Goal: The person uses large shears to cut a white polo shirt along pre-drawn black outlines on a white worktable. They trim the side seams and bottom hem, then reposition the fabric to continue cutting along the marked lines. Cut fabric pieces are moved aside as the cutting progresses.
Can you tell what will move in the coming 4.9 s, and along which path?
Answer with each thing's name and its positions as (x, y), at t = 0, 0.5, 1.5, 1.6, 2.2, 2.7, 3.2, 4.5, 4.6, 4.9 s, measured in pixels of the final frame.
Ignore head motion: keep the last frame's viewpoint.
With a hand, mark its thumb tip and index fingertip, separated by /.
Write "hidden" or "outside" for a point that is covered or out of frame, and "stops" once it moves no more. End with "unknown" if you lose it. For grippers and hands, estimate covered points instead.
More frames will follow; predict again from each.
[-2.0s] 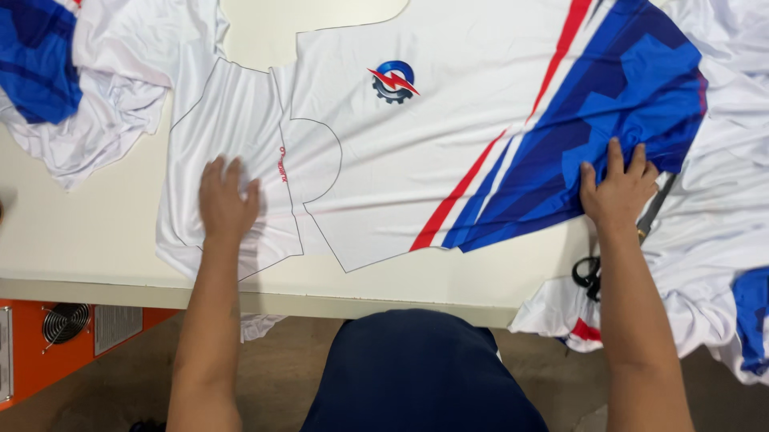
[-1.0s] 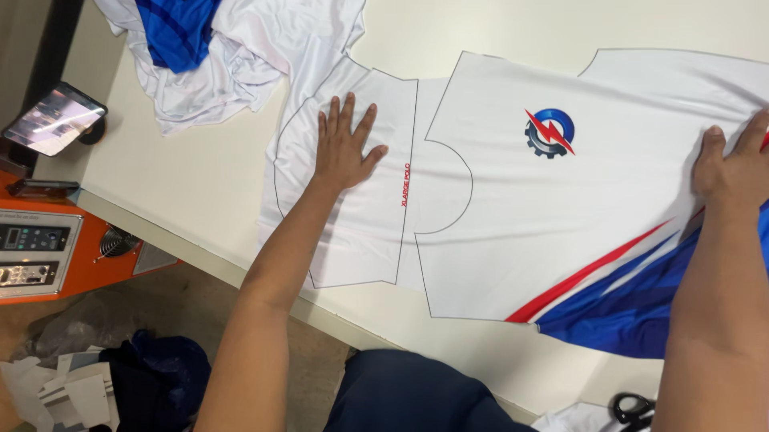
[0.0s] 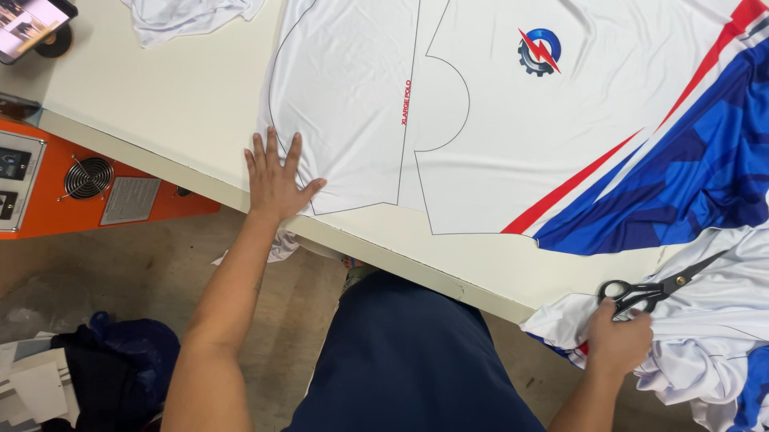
large black shears: (661, 288) (656, 295) (425, 314) (420, 301) (407, 275) (403, 274) (401, 275) (388, 244) stops
white sleeve piece with red size label: (342, 94) (327, 114) (313, 156) (313, 156) stops
left hand: (324, 182)/(297, 135) (341, 216)/(326, 178) (365, 214)/(361, 211) stops
right hand: (607, 301)/(638, 311) (614, 291)/(632, 311) (438, 348)/(447, 349) (434, 335)/(441, 337) (417, 303)/(426, 310) (412, 301)/(424, 314) (409, 302)/(429, 318) (404, 266)/(415, 280) stops

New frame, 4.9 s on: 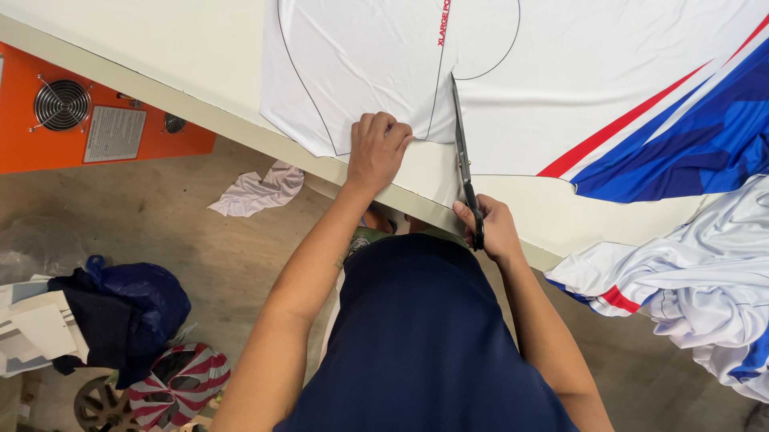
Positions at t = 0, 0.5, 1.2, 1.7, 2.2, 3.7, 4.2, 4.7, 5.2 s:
large black shears: (464, 167) (458, 178) (421, 156) (405, 73) (415, 62) (433, 57) (430, 59) (432, 62) (435, 68)
white sleeve piece with red size label: (358, 62) (357, 38) outside outside outside outside outside outside outside
left hand: (412, 140)/(407, 136) (404, 139)/(400, 132) (357, 38)/outside (348, 29)/outside (349, 20)/outside outside outside outside (341, 20)/outside
right hand: (454, 203)/(467, 221) (447, 210)/(460, 229) (388, 173)/(378, 189) (368, 60)/(345, 70) (387, 50)/(359, 61) (404, 35)/(378, 47) (400, 37)/(373, 53) (403, 51)/(377, 65) (404, 58)/(381, 77)

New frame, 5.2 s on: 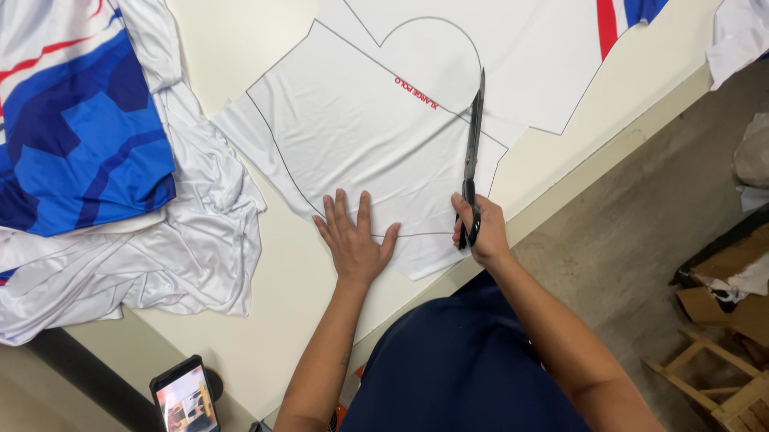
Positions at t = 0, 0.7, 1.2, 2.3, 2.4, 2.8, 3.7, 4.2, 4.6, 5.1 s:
large black shears: (471, 162) (493, 161) (518, 140) (557, 124) (555, 118) (566, 116) (575, 81) (575, 68) (581, 59) (590, 39)
white sleeve piece with red size label: (373, 139) (379, 143) (387, 151) (404, 163) (402, 160) (406, 160) (419, 167) (417, 170) (420, 170) (430, 165)
left hand: (396, 224)/(363, 191) (405, 226)/(371, 196) (415, 228)/(382, 200) (431, 234)/(397, 207) (432, 234)/(398, 206) (435, 232)/(402, 205) (504, 224)/(457, 225) (501, 224)/(458, 223) (502, 221)/(459, 221) (538, 144)/(492, 152)
right hand: (455, 191)/(457, 212) (485, 198)/(487, 215) (516, 181)/(522, 196) (566, 166)/(576, 178) (566, 164)/(573, 174) (574, 160)/(590, 170) (600, 114)/(618, 120) (604, 104)/(625, 105) (614, 92)/(645, 85) (635, 67)/(660, 61)

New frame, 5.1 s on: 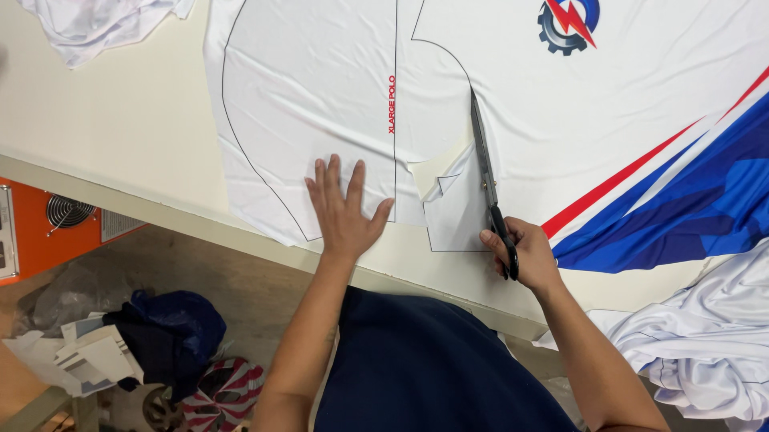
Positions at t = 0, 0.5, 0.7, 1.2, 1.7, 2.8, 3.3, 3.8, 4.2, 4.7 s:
large black shears: (489, 185) (508, 166) (513, 162) (527, 152) (543, 141) (547, 108) (553, 81) (560, 74) (564, 66) (561, 57)
white sleeve piece with red size label: (310, 108) (319, 109) (318, 110) (322, 110) (323, 109) (322, 109) (329, 111) stops
left hand: (389, 200)/(358, 163) (402, 201)/(364, 158) stops
right hand: (481, 232)/(494, 248) (510, 216)/(526, 229) (514, 211)/(534, 224) (532, 205)/(560, 218) (561, 191)/(580, 198) (576, 162)/(617, 159) (588, 125)/(623, 117) (603, 117)/(640, 104) (617, 110)/(653, 87) (609, 99)/(636, 78)

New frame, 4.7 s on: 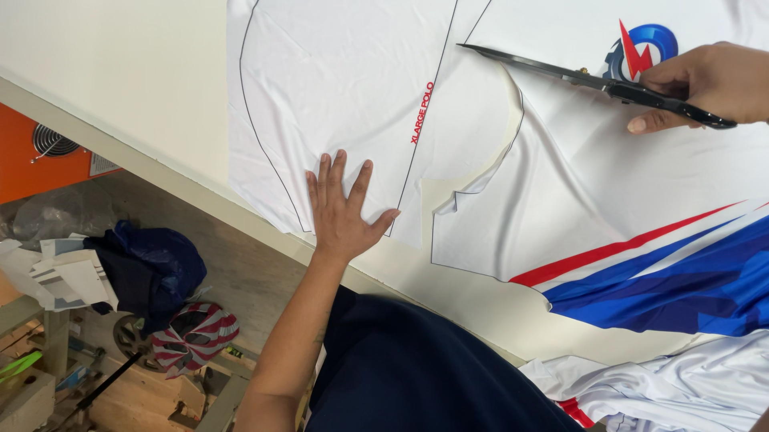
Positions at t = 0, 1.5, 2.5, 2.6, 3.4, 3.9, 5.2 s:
large black shears: (589, 80) (419, 145) (400, 117) (403, 114) (401, 115) (405, 112) (419, 81)
white sleeve piece with red size label: (333, 103) (319, 69) (333, 48) stops
left hand: (397, 211)/(370, 161) (301, 116)/(282, 67) (281, 103)/(270, 43) (281, 103)/(270, 42) (282, 102)/(268, 43) (283, 107)/(267, 52) (282, 108)/(265, 54)
right hand: (629, 137)/(663, 119) (403, 183)/(406, 201) (369, 143)/(369, 163) (370, 144)/(370, 164) (364, 141)/(366, 163) (367, 141)/(369, 158) (386, 111)/(386, 134)

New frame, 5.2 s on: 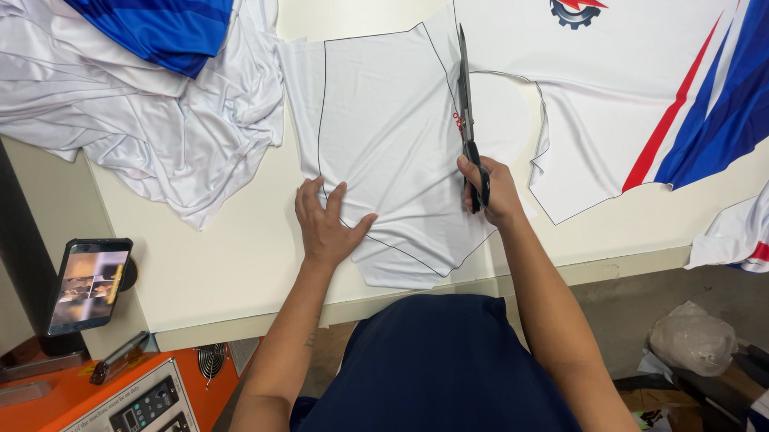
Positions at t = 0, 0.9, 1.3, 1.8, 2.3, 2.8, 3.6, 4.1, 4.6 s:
large black shears: (467, 122) (465, 122) (463, 92) (461, 93) (519, 91) (656, 3) (678, 42) (711, 72) (708, 64)
white polo front panel with logo and red-blue stripes: (634, 79) (634, 79) (634, 79) (634, 79) (634, 79) (690, 38) (766, 21) stops
white sleeve piece with red size label: (388, 149) (387, 151) (385, 149) (385, 150) (392, 162) (390, 164) (415, 162) outside outside
left hand: (373, 215)/(343, 186) (372, 215)/(341, 188) (371, 215)/(340, 188) (371, 216)/(340, 190) (371, 219)/(339, 195) (464, 215)/(431, 184) (408, 88)/(354, 91) (593, 61)/(607, 4) (523, 117)/(520, 72)
right hand: (459, 158)/(463, 176) (456, 155)/(465, 176) (455, 128)/(463, 151) (450, 131)/(465, 152) (505, 139)/(516, 154) (640, 75)/(676, 66) (638, 111)/(671, 116) (644, 127)/(670, 136) (650, 120)/(673, 128)

